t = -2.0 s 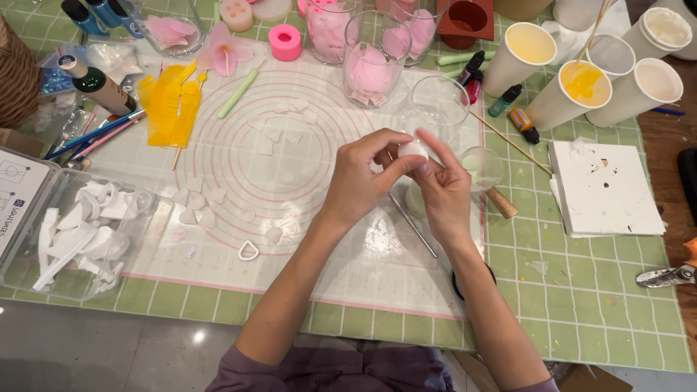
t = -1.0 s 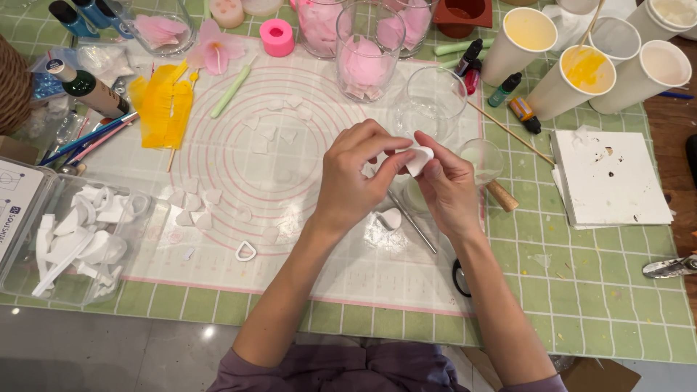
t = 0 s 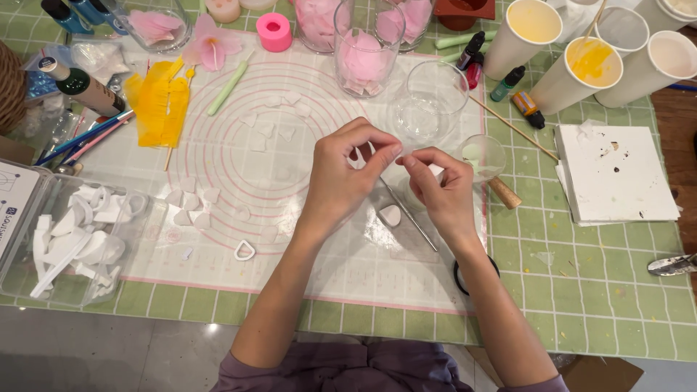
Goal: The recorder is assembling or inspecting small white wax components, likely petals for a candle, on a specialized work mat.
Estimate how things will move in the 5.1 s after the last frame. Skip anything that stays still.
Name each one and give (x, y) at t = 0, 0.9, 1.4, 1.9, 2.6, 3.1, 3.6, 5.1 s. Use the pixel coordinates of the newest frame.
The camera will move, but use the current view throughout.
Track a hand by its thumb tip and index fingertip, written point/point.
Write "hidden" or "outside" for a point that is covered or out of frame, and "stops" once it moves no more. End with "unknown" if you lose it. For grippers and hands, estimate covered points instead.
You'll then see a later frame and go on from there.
white petal mold half, concave: (435, 171) (428, 176) (422, 178) (410, 178) (381, 180) (377, 171) (383, 170) (405, 156)
white petal mold half, convex: (390, 216) (390, 216) (390, 216) (390, 216) (390, 216) (390, 216) (390, 216) (381, 172)
thin white wax petal: (400, 155) (391, 156) (396, 160) (246, 148) stops
thin white wax petal: (244, 215) (244, 215) hidden hidden (235, 228) (356, 187) (378, 175) (408, 156)
left hand: (396, 149)/(395, 146) (384, 146)/(386, 153) (389, 168)/(379, 169) (233, 147)/(226, 145) (234, 226)/(235, 216) (362, 174)/(359, 166) (378, 168)/(380, 163) (395, 187)/(379, 160)
right hand: (409, 161)/(401, 164) (404, 170)/(398, 180) (398, 170)/(391, 179) (421, 158)/(396, 150) (393, 171)/(369, 158) (391, 167)/(372, 155) (400, 162)/(377, 149) (434, 152)/(405, 137)

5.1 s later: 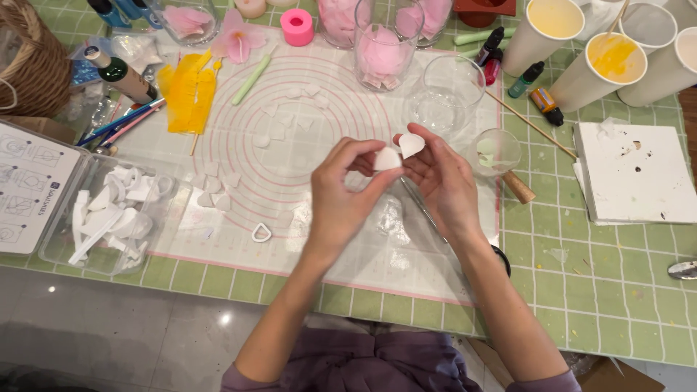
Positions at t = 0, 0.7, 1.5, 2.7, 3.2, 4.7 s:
white petal mold half, concave: (411, 145) (402, 155) (449, 141) (407, 131) (415, 149) (410, 141)
white petal mold half, convex: (387, 160) (396, 150) (445, 134) (407, 118) (414, 140) (407, 134)
left hand: (397, 173)/(383, 147) (396, 167)/(384, 153) (467, 141)/(456, 122) (423, 148)/(420, 120) (415, 150)/(423, 137) (417, 140)/(414, 138)
right hand: (439, 141)/(411, 126) (404, 157)/(397, 138) (452, 137)/(445, 125) (430, 174)/(480, 94) (407, 154)/(409, 117) (425, 138)/(405, 123)

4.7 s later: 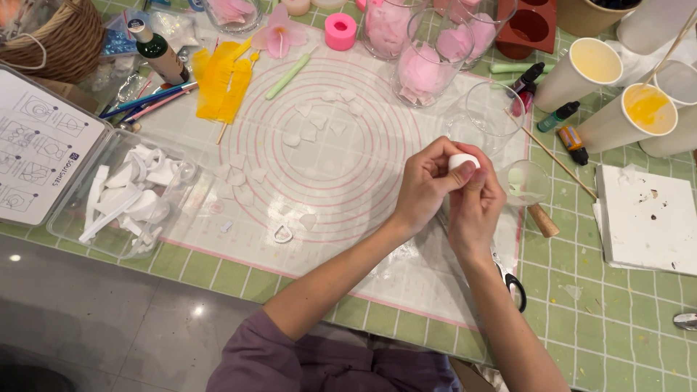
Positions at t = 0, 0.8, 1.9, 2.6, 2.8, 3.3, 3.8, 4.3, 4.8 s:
white petal mold half, concave: (463, 167) hidden (471, 159) (469, 163) (469, 164) (468, 167) (470, 158) (478, 158) (478, 162)
white petal mold half, convex: (464, 160) (469, 153) (474, 150) (468, 160) (468, 160) (465, 161) (449, 130) (443, 165) (416, 140)
thin white wax petal: hidden hidden hidden hidden hidden hidden (470, 157) (478, 157) (466, 139)
left hand: (472, 167)/(467, 165) (473, 162)/(470, 159) (475, 155)/(477, 150) (467, 155)/(471, 166) (461, 154)/(466, 164) (465, 150)/(469, 164) (464, 148)/(463, 131) (471, 182)/(473, 160) (456, 147)/(460, 142)
right hand: (483, 167)/(459, 148) (481, 160)/(465, 141) (491, 166)/(479, 134) (467, 164)/(469, 144) (468, 164)/(468, 145) (467, 170)/(468, 148) (484, 168)/(477, 144) (486, 170)/(484, 143) (495, 164)/(486, 149)

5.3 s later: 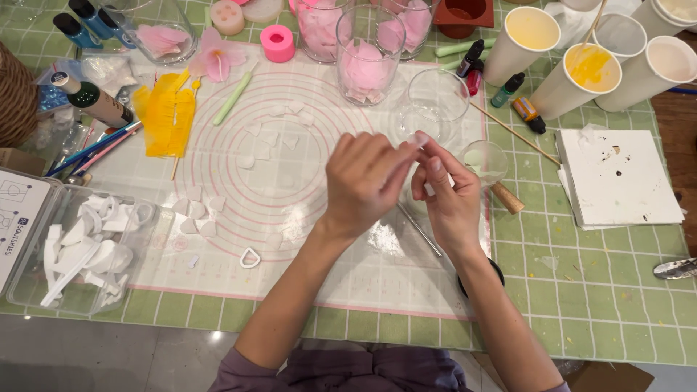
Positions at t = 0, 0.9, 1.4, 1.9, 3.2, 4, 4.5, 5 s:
white petal mold half, concave: (433, 166) (448, 181) (442, 192) (443, 192) (438, 188) (374, 194) (369, 192) (363, 189)
thin white wax petal: (418, 139) (411, 156) (405, 158) (409, 159) (405, 157) (213, 170) (217, 165) (221, 161)
left hand: (408, 152)/(411, 141) (407, 157)/(405, 155) (396, 153)/(396, 156) (400, 154)/(400, 155) (392, 161)/(387, 156) (207, 170)/(200, 167) (215, 184)/(213, 179) (268, 245)/(266, 236)
right hand: (433, 161)/(421, 136) (417, 163)/(416, 152) (410, 169)/(417, 157) (411, 166)/(416, 152) (409, 165)/(415, 152) (368, 199)/(358, 169) (370, 193)/(353, 176) (374, 188)/(354, 173)

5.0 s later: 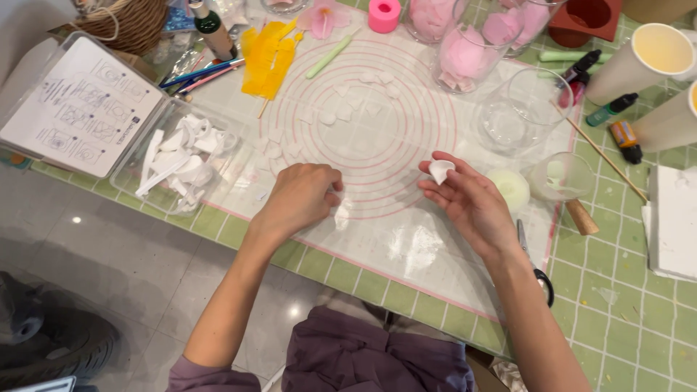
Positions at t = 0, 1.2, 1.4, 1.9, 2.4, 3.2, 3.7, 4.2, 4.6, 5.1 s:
white petal mold half, concave: (440, 170) (450, 170) (451, 169) (458, 159) (479, 152) (491, 151) (510, 158) (533, 166) (546, 172) (521, 171)
white petal mold half, convex: hidden (446, 135) (446, 135) (439, 127) (462, 115) (504, 139) (508, 148) (534, 153) (547, 163) (527, 159)
thin white wax petal: (338, 195) (450, 165) (450, 165) (454, 157) (472, 152) hidden hidden hidden hidden hidden
left hand: (334, 200)/(333, 192) (453, 165)/(448, 159) (453, 165)/(448, 155) (461, 141)/(456, 137) (458, 125)/(466, 104) (506, 152)/(508, 135) (504, 158)/(513, 137) (531, 193)/(553, 113) (541, 202)/(557, 147) (510, 184)/(536, 132)
right hand: (453, 172)/(435, 153) (474, 161)/(444, 152) (474, 161)/(447, 152) (478, 161)/(458, 148) (501, 152)/(474, 136) (517, 150)/(495, 133) (534, 149)/(497, 133) (547, 165)/(527, 138) (556, 173)/(540, 156) (538, 189)/(528, 145)

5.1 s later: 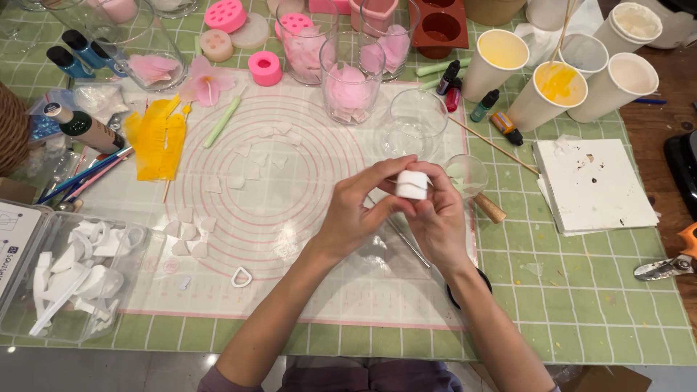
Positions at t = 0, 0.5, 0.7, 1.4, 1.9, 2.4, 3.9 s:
white petal mold half, concave: (411, 192) (392, 187) (392, 193) (394, 192) (395, 194) (396, 192) (376, 187)
white petal mold half, convex: (412, 180) (393, 175) (393, 182) (395, 183) (395, 182) (396, 185) (378, 178)
left hand: (406, 205)/(409, 156) (383, 190)/(391, 170) (382, 195)/(393, 178) (389, 192)/(391, 186) (395, 201)/(393, 182) (399, 193)/(396, 183) (387, 202)/(388, 171)
right hand: (427, 204)/(411, 165) (392, 222)/(418, 139) (392, 210)/(393, 158) (395, 204)/(393, 165) (398, 205)/(392, 154) (409, 194)/(396, 175) (381, 201)/(388, 176)

